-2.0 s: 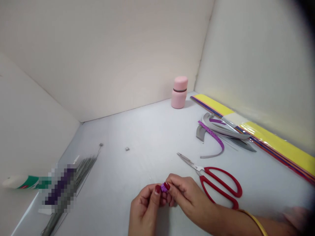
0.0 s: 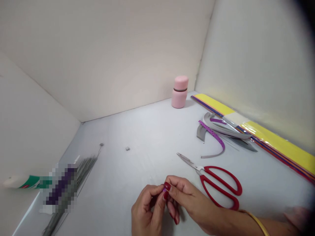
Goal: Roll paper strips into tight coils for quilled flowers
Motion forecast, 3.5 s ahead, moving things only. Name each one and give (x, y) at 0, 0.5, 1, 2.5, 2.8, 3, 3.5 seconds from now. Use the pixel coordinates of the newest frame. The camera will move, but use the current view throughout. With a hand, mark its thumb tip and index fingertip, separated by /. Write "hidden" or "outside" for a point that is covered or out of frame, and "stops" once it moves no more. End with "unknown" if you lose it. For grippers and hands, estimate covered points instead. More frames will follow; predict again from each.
left hand: (166, 192)/(167, 191) (160, 196)/(166, 188) (158, 195)/(165, 188) unknown
right hand: (165, 183)/(168, 200) (166, 181)/(166, 195) (164, 184)/(167, 192) (170, 194)/(163, 196) (166, 193)/(165, 200) (164, 189)/(167, 195) (164, 187)/(164, 189)

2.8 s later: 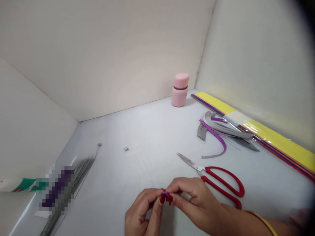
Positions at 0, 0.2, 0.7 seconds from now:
right hand: (166, 197)/(165, 203) (164, 193)/(167, 199) (164, 191)/(164, 192)

